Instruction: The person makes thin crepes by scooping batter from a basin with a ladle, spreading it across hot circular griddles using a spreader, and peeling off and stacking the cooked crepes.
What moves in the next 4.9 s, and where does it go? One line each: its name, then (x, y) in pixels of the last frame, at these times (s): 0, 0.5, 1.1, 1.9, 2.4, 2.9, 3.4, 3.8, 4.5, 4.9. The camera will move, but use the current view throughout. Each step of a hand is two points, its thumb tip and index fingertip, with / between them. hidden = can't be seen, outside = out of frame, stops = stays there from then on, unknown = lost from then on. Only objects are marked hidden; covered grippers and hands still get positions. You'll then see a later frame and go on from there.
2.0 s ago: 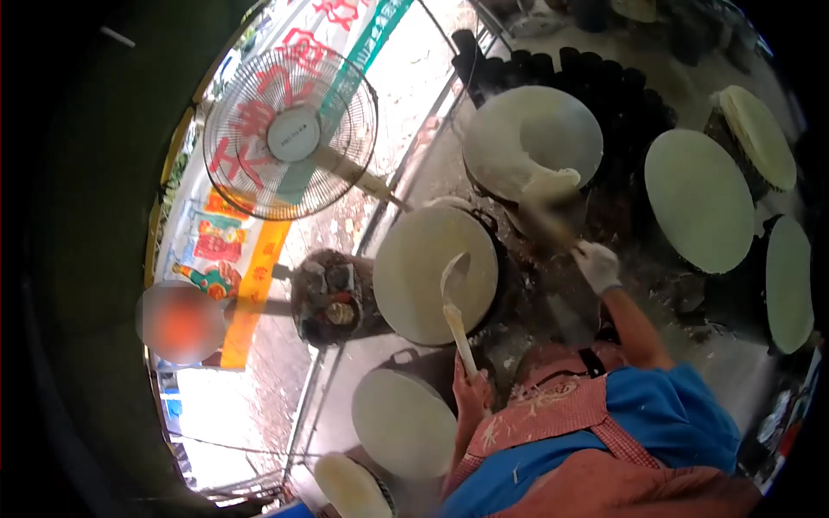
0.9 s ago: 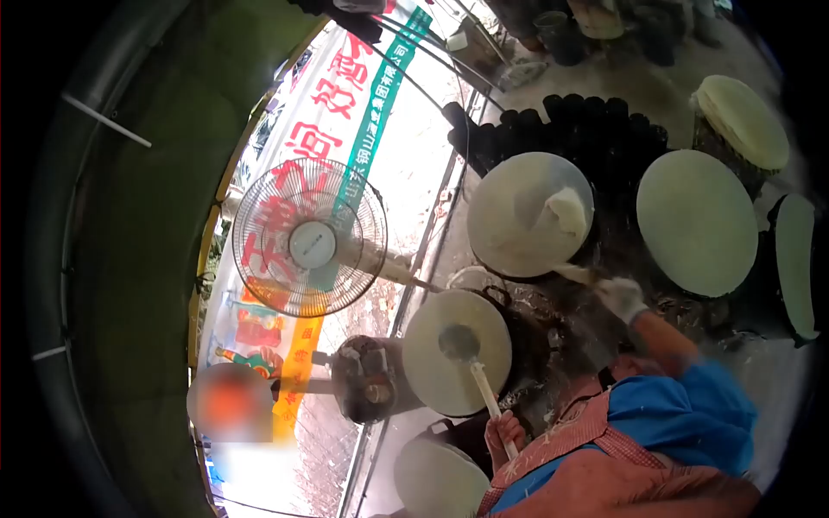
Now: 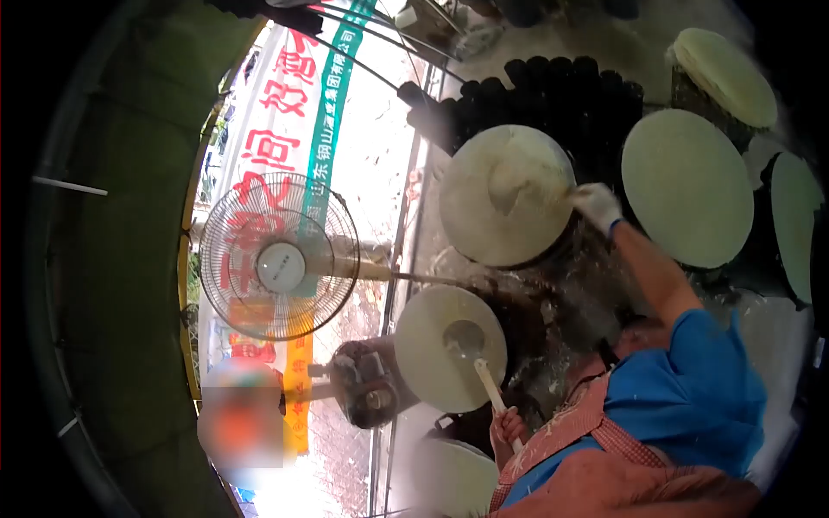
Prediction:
metal ladle with wooden handle: (486, 377) (485, 379) (469, 286) (512, 331) (644, 386) (742, 379) (710, 405) (725, 409) (698, 378) (714, 363)
long flat wooden spreader: (554, 194) (548, 138) (586, 188) (564, 253) (778, 260) (802, 323) (790, 330) (811, 272) hidden hidden
thin round cooked crepe: (795, 228) (795, 228) (795, 228) (795, 228) (795, 228) (795, 228) (804, 230) (815, 238) hidden (736, 54)
left hand: (501, 416)/(501, 419) (498, 411)/(501, 391) (480, 302)/(481, 313) (517, 368)/(525, 382) (634, 410)/(626, 430) (727, 401)/(720, 421) (702, 433)/(697, 453) (717, 432)/(718, 451) (697, 403)/(698, 418) (715, 383)/(719, 397)
right hand: (569, 201)/(568, 202) (579, 174)/(579, 170) (607, 198)/(612, 197) (605, 273)/(611, 271) (785, 309)/(788, 297) unknown

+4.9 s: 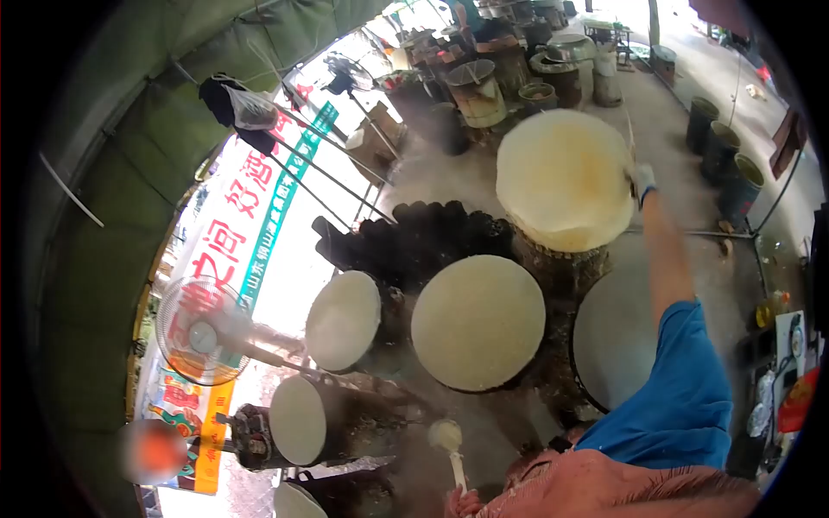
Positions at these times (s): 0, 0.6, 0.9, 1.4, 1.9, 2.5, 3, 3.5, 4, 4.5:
metal ladle with wooden handle: (456, 462) (456, 492) outside outside outside outside hidden hidden hidden hidden
long flat wooden spreader: (631, 142) (584, 233) (553, 280) outside outside outside outside outside hidden outside
thin round cooked crepe: (565, 179) (571, 202) stops
left hand: (459, 479)/(463, 491) (468, 513)/outside outside outside outside outside unknown
right hand: (624, 168)/(626, 175) (611, 211)/(617, 211) (536, 288)/(536, 275) outside outside outside outside outside unknown

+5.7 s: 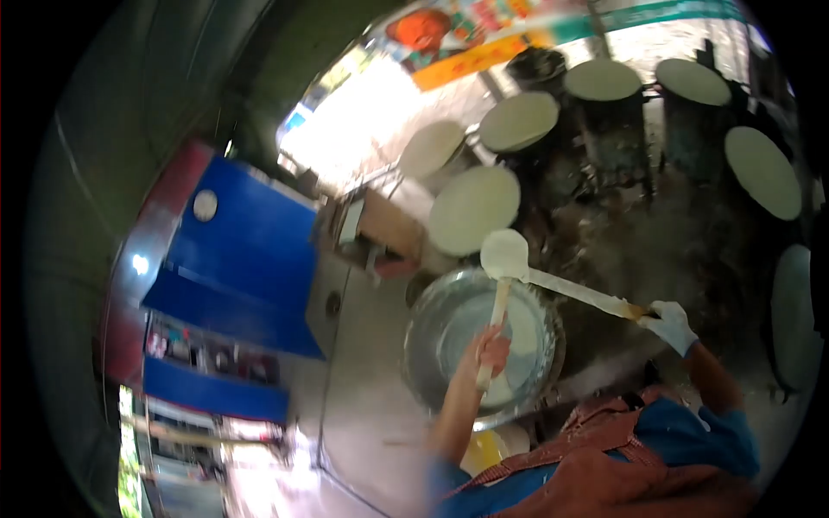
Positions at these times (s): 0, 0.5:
metal ladle with wooden handle: (500, 306) (715, 249)
long flat wooden spreader: (588, 297) (735, 322)
left hand: (494, 323)/(500, 314) (705, 251)/(714, 257)
right hand: (642, 321)/(648, 314) (743, 381)/(746, 381)

